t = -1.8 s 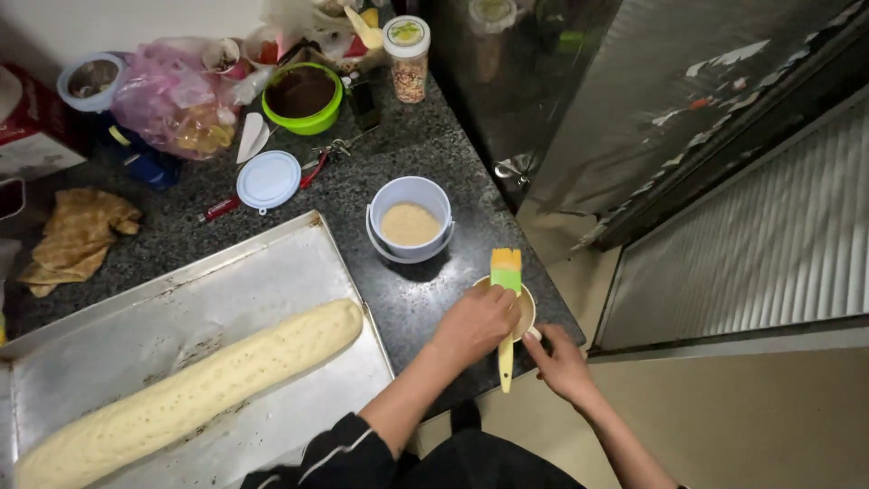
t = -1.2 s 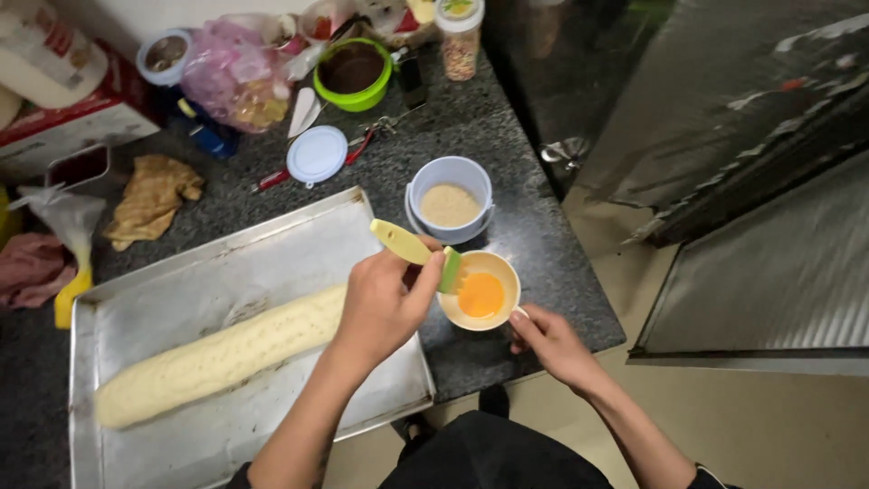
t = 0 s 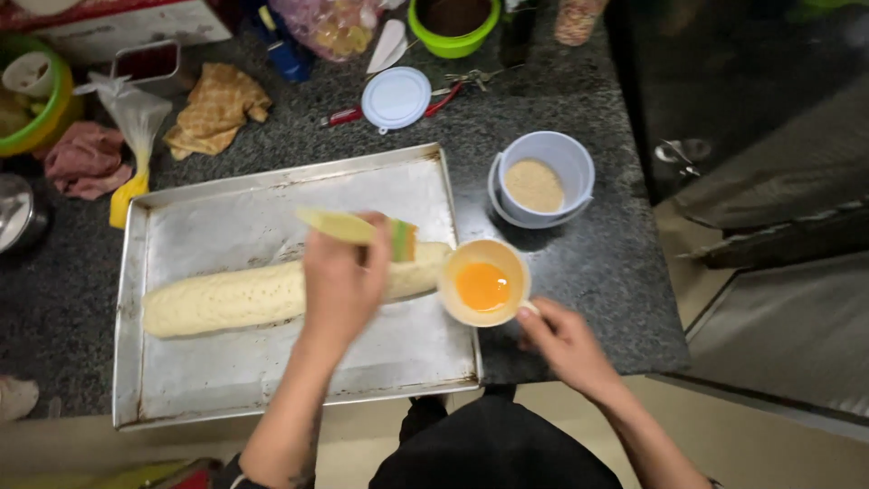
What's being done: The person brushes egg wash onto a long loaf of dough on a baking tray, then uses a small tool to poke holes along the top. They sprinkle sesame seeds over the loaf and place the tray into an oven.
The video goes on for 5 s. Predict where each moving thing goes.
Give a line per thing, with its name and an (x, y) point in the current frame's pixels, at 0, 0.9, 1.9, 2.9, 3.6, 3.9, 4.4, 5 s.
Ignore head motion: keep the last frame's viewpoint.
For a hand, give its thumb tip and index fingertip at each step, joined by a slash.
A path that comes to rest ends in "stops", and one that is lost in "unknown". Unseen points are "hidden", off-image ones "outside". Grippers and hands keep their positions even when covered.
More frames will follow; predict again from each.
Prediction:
yellow and green pastry brush: (360, 230) (396, 222) (434, 213) (312, 219) (383, 264) (271, 259) (414, 250) (452, 278)
cream cup of egg wash: (483, 283) (522, 265) (536, 272) (515, 281) (511, 282) (519, 285) (502, 289) (476, 305)
left hand: (381, 226)/(384, 221) (402, 221)/(405, 232) (441, 211)/(441, 234) (297, 249)/(303, 241) (402, 270)/(392, 248) (274, 268)/(285, 281) (430, 250)/(435, 256) (466, 282)/(453, 297)
right hand: (517, 312)/(518, 336) (551, 290)/(554, 319) (564, 297)/(562, 326) (541, 305)/(543, 335) (541, 307)/(544, 336) (551, 312)/(557, 340) (538, 315)/(549, 349) (516, 332)/(524, 363)

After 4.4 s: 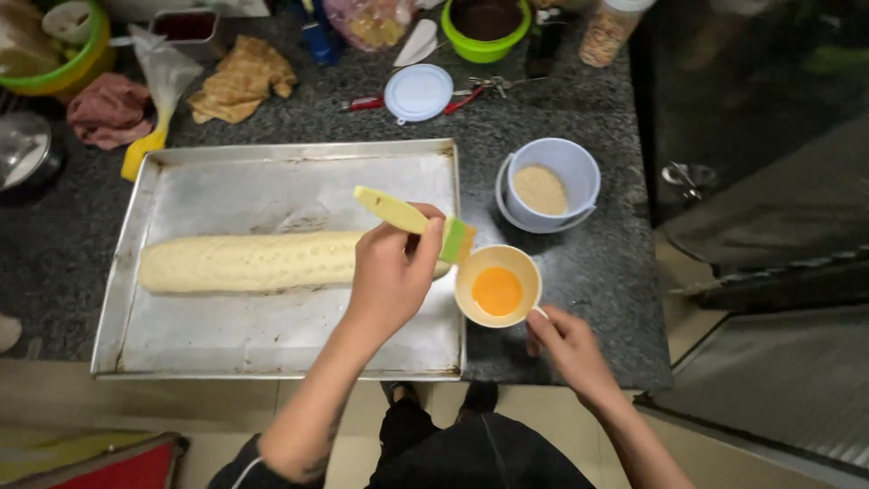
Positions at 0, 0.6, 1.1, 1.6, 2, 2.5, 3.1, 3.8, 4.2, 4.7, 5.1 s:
yellow and green pastry brush: (418, 223) (450, 257) (338, 231) (277, 282) (306, 271) (293, 261) (214, 255) (235, 270) (405, 254) (446, 270) (370, 296)
cream cup of egg wash: (497, 285) (473, 295) (494, 287) (513, 279) (542, 276) (533, 281) (512, 286) (502, 298) (493, 298) (475, 305) (494, 300)
left hand: (433, 225)/(437, 233) (464, 262)/(449, 277) (349, 228)/(359, 226) (282, 286)/(279, 267) (298, 266)/(301, 267) (288, 286)/(291, 281) (218, 265)/(225, 272) (239, 268)/(242, 260) (426, 257)/(434, 260) (459, 272)/(450, 288) (388, 280)/(396, 274)
right hand: (529, 312)/(536, 347) (506, 323)/(510, 355) (525, 318)/(523, 351) (543, 308)/(539, 340) (575, 306)/(574, 337) (567, 307)/(567, 338) (546, 313)/(550, 347) (536, 321)/(543, 354) (529, 322)/(538, 356) (510, 330)/(517, 363) (531, 323)/(529, 349)

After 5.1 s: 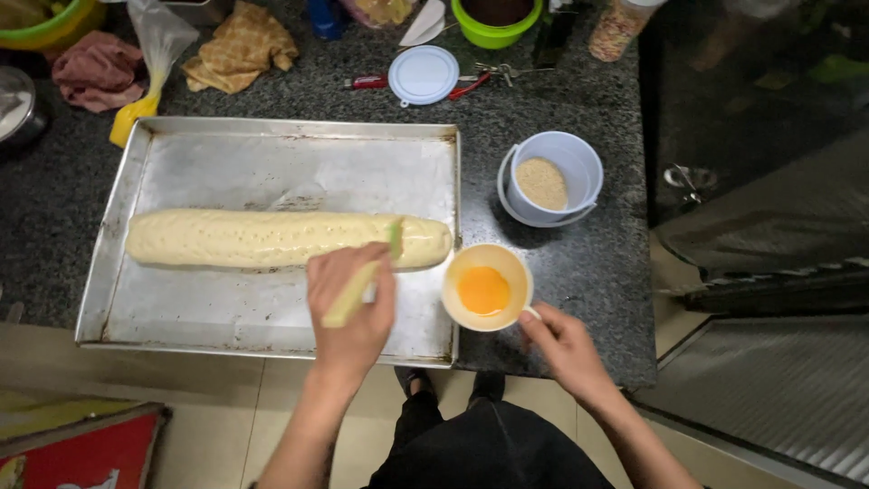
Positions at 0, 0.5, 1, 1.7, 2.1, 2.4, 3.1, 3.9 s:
yellow and green pastry brush: (367, 274) (336, 302) (325, 295) (229, 299) (290, 293) (402, 328) (360, 290) (123, 251)
cream cup of egg wash: (487, 287) (510, 278) (502, 266) (493, 258) (477, 242) (468, 243) (462, 247) (436, 256)
left hand: (385, 260)/(393, 254) (334, 313)/(342, 319) (329, 293)/(333, 291) (240, 297)/(222, 289) (283, 304)/(274, 291) (380, 313)/(386, 315) (362, 294)/(382, 274) (123, 244)/(134, 249)
right hand: (523, 311)/(519, 336) (545, 304)/(548, 337) (538, 291)/(537, 330) (526, 286)/(527, 321) (508, 270)/(508, 305) (498, 271)/(498, 305) (493, 275)/(491, 309) (469, 279)/(475, 312)

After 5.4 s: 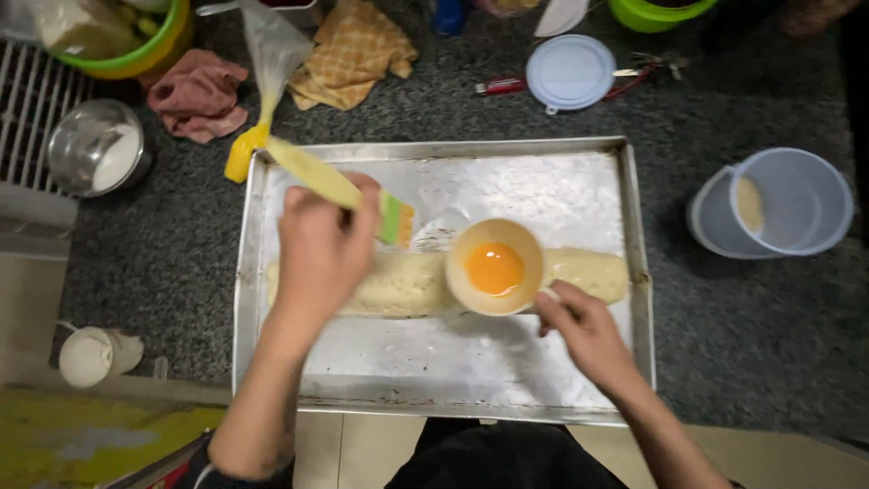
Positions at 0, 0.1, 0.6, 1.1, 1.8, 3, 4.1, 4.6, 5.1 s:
yellow and green pastry brush: (342, 190) (322, 174) (226, 203) (211, 224) (409, 220) (433, 223) (241, 278) (501, 307) (500, 299)
cream cup of egg wash: (496, 266) (516, 258) (510, 238) (517, 237) (594, 244) (644, 269) (603, 291) (554, 306) (526, 324)
left hand: (373, 191)/(378, 191) (341, 174)/(348, 181) (235, 206)/(233, 219) (224, 237)/(223, 262) (395, 242)/(403, 243) (438, 222)/(441, 231) (243, 273)/(246, 277) (535, 310)/(534, 308) (521, 305)/(505, 313)
right hand: (537, 293)/(538, 319) (556, 287)/(552, 317) (545, 269)/(541, 302) (553, 269)/(550, 304) (632, 279)/(623, 318) (681, 307)/(679, 345) (643, 323)/(645, 361) (600, 335)/(602, 372) (575, 351)/(581, 386)

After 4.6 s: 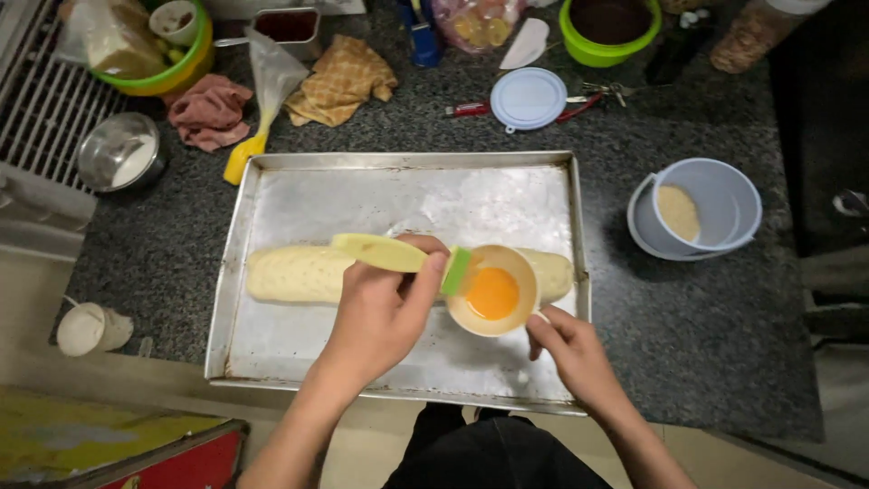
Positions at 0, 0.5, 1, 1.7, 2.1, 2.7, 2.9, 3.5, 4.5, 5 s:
yellow and green pastry brush: (410, 258) (426, 267) (276, 249) (389, 287) (304, 271) (386, 282) (331, 258) (393, 262) (343, 291) (336, 288)
cream cup of egg wash: (492, 289) (460, 301) (458, 288) (469, 262) (473, 267) (486, 283) (508, 283) (589, 308) (450, 317) (396, 312)
left hand: (435, 259)/(442, 264) (440, 270)/(434, 283) (296, 243)/(309, 244) (389, 278)/(414, 281) (309, 277)/(313, 257) (382, 293)/(406, 283) (346, 286)/(343, 276) (413, 293)/(403, 280) (357, 287)/(363, 280) (349, 288)/(355, 301)
right hand: (530, 316)/(534, 352) (501, 325)/(510, 361) (494, 317)/(501, 351) (501, 291)/(496, 325) (503, 297)/(501, 332) (512, 320)/(504, 355) (536, 321)/(527, 355) (620, 349)/(614, 386) (486, 340)/(495, 376) (431, 335)/(438, 368)

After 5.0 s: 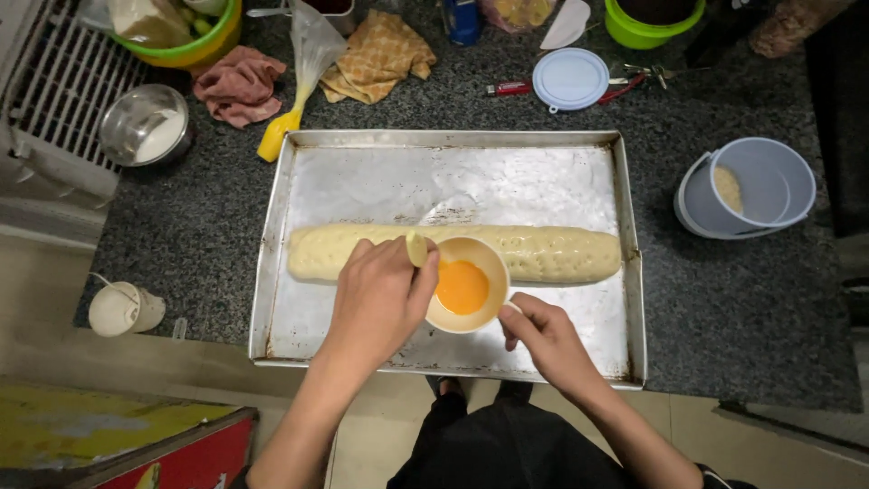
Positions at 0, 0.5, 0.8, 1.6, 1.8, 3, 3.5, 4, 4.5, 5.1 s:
yellow and green pastry brush: (420, 254) (375, 273) (329, 293) (261, 310) (393, 311) (503, 311) (566, 335) (552, 336) (333, 262) (353, 251)
cream cup of egg wash: (462, 284) (438, 289) (470, 276) (484, 265) (491, 267) (613, 262) (637, 268) (654, 272) (663, 274) (711, 294)
left hand: (437, 253)/(435, 268) (390, 264)/(394, 265) (344, 289)/(344, 279) (269, 304)/(253, 310) (374, 315)/(384, 312) (516, 301)/(509, 314) (571, 331)/(576, 327) (535, 333)/(552, 317) (343, 261)/(343, 252) (362, 248)/(355, 254)
right hand: (498, 305)/(505, 338) (477, 311)/(482, 343) (505, 300)/(514, 336) (520, 291)/(524, 322) (528, 293)/(532, 324) (654, 293)/(657, 329) (675, 298)/(673, 333) (693, 305)/(688, 338) (698, 314)/(697, 346) (743, 336)/(736, 364)

